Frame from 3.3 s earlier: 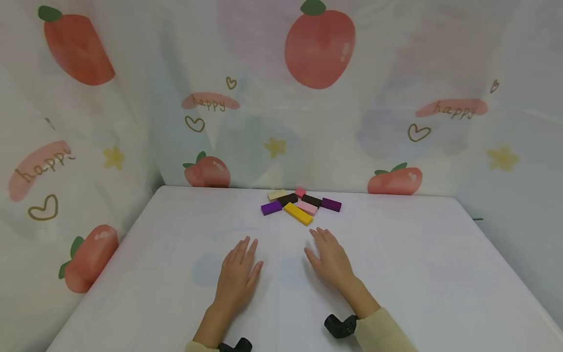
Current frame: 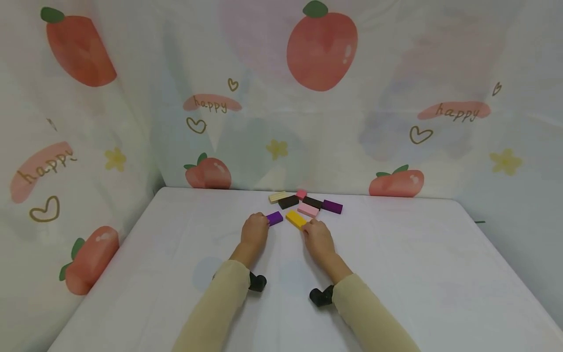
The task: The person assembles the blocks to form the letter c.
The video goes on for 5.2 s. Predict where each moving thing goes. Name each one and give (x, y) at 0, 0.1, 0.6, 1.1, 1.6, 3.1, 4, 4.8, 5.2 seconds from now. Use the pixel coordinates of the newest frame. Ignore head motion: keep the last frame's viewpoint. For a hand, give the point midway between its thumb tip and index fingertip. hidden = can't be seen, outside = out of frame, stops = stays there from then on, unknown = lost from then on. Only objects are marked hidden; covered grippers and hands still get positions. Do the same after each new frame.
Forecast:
yellow block: (298, 221) (298, 222) (298, 227) (297, 231) (297, 237) (295, 247) (293, 250) (290, 253) (287, 254)
bright purple block: (273, 219) (273, 221) (272, 228) (271, 237) (271, 246) (269, 264) (269, 269) (268, 276) (267, 279)
left hand: (278, 224) (278, 225) (275, 233) (274, 242) (273, 253) (274, 271) (274, 276) (275, 285) (275, 291)
right hand: (313, 229) (312, 231) (312, 237) (311, 243) (309, 249) (303, 259) (298, 264) (294, 267) (292, 267)

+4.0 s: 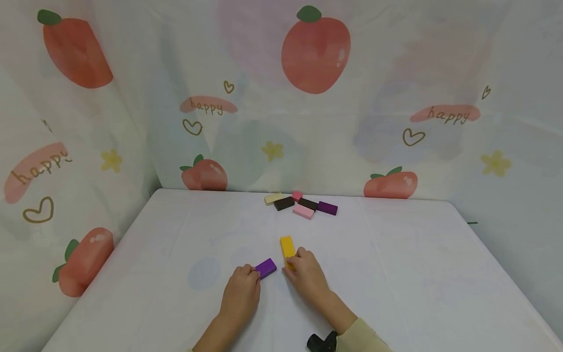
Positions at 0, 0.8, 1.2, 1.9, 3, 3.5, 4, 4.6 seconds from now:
yellow block: (289, 250) (284, 254) (282, 255) (278, 255) (275, 255) (270, 255) (266, 254) (263, 254)
bright purple block: (264, 270) (263, 276) (261, 279) (261, 281) (260, 285) stops
left hand: (269, 277) (270, 286) (270, 292) (271, 290) (271, 291) stops
right hand: (293, 264) (289, 268) (287, 268) (283, 268) (282, 259) (277, 259) (274, 258) (270, 259)

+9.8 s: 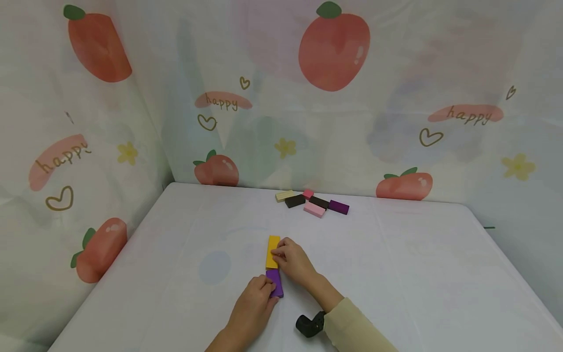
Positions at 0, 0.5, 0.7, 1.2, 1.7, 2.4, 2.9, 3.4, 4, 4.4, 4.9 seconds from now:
left hand: (287, 291) (287, 291) (287, 292) (288, 291) (288, 291) (289, 291) (290, 291) (288, 279) (286, 265) (283, 264) (281, 261)
right hand: (283, 254) (283, 254) (282, 254) (283, 254) (283, 254) (283, 254) (283, 254) (283, 254) (296, 249) (313, 231) (328, 215)

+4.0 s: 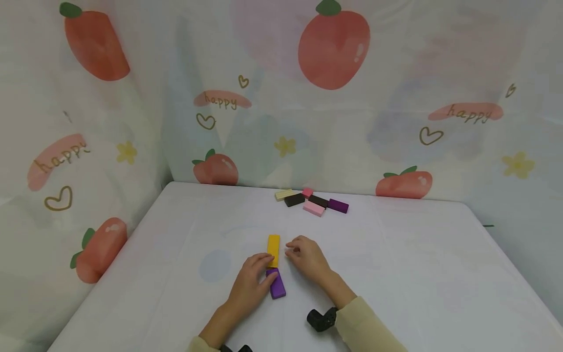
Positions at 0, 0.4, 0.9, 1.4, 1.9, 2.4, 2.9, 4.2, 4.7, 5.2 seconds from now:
light pink block: (314, 208) (314, 208) (314, 208) (313, 207) (313, 208) (312, 208) (304, 214) (292, 223) (290, 225) (289, 226)
right hand: (296, 248) (312, 230) (328, 214) (329, 210) (328, 211) (327, 212) (320, 219) (307, 228) (302, 228) (300, 229)

